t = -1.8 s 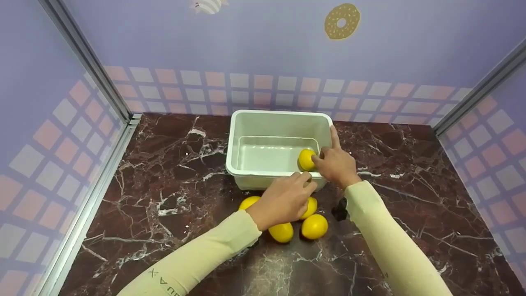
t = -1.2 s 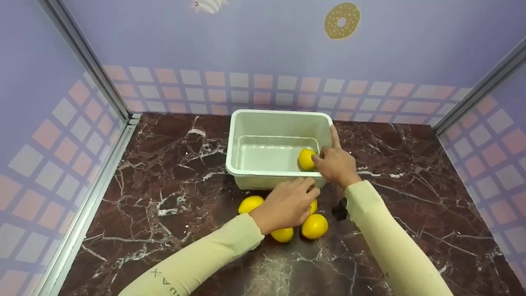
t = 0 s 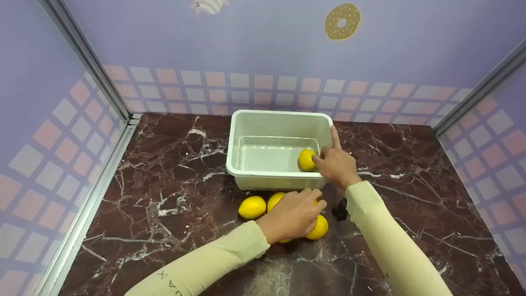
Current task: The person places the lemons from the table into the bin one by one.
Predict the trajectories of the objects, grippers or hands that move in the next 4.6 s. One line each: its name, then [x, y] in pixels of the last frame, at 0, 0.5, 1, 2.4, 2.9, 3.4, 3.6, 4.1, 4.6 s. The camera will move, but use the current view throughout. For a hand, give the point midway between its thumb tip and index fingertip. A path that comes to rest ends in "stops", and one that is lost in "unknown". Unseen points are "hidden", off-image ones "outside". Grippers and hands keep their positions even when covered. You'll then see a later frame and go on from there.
left hand: [314, 208] [316, 213] [317, 223] [316, 230] [318, 229] [319, 230] [319, 232] stops

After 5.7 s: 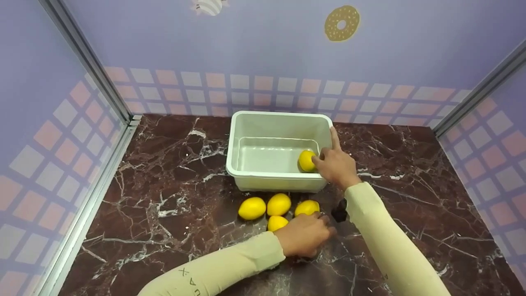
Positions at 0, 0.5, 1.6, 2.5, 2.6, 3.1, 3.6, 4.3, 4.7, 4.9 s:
yellow lemon: hidden [318, 226] [316, 222] [315, 219] [315, 218] [315, 216] [314, 213] [314, 208] [314, 205] [314, 203]
left hand: [319, 235] [320, 231] [316, 226] [314, 223] [315, 222] [317, 220] [316, 218] [316, 213] stops

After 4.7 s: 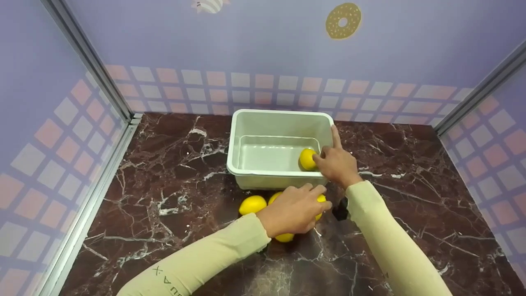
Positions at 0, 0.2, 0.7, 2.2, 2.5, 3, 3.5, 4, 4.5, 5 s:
yellow lemon: [315, 203] [315, 201] [315, 197] [313, 178] [312, 174] [309, 167] [305, 159] [300, 152] [295, 146] [290, 142]
left hand: [318, 209] [318, 208] [319, 202] [315, 183] [313, 179] [309, 171] [306, 163] [303, 156] [299, 149] [295, 145]

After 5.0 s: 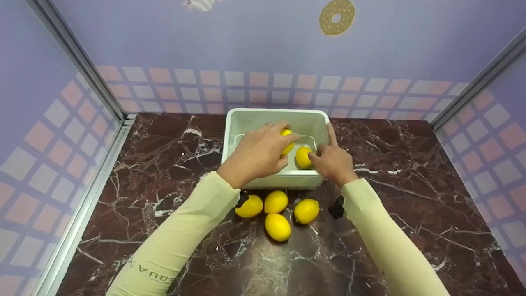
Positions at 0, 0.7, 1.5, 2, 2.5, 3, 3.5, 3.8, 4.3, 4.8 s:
yellow lemon: [284, 141] [275, 136] [268, 130] [264, 129] [261, 129] [257, 131] [255, 132] [256, 133] [269, 133] [277, 132]
left hand: [290, 144] [277, 140] [269, 133] [268, 131] [265, 131] [261, 132] [255, 134] [257, 135] [269, 134] [279, 133]

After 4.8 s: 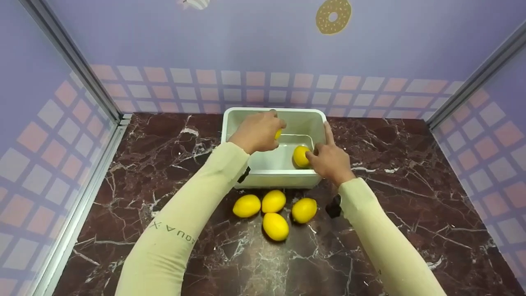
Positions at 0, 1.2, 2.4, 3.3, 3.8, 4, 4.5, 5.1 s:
yellow lemon: [274, 132] [275, 160] stops
left hand: [277, 133] [278, 127] [271, 135] [273, 144] [273, 149] [274, 151] [273, 156] [271, 163]

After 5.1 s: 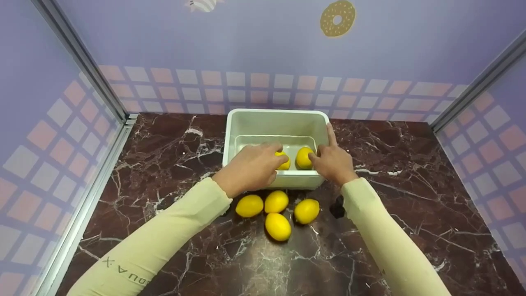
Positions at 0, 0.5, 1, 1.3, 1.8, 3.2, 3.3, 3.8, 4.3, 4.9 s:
left hand: [274, 163] [278, 168] [278, 175] [279, 178] [281, 187] [280, 200] stops

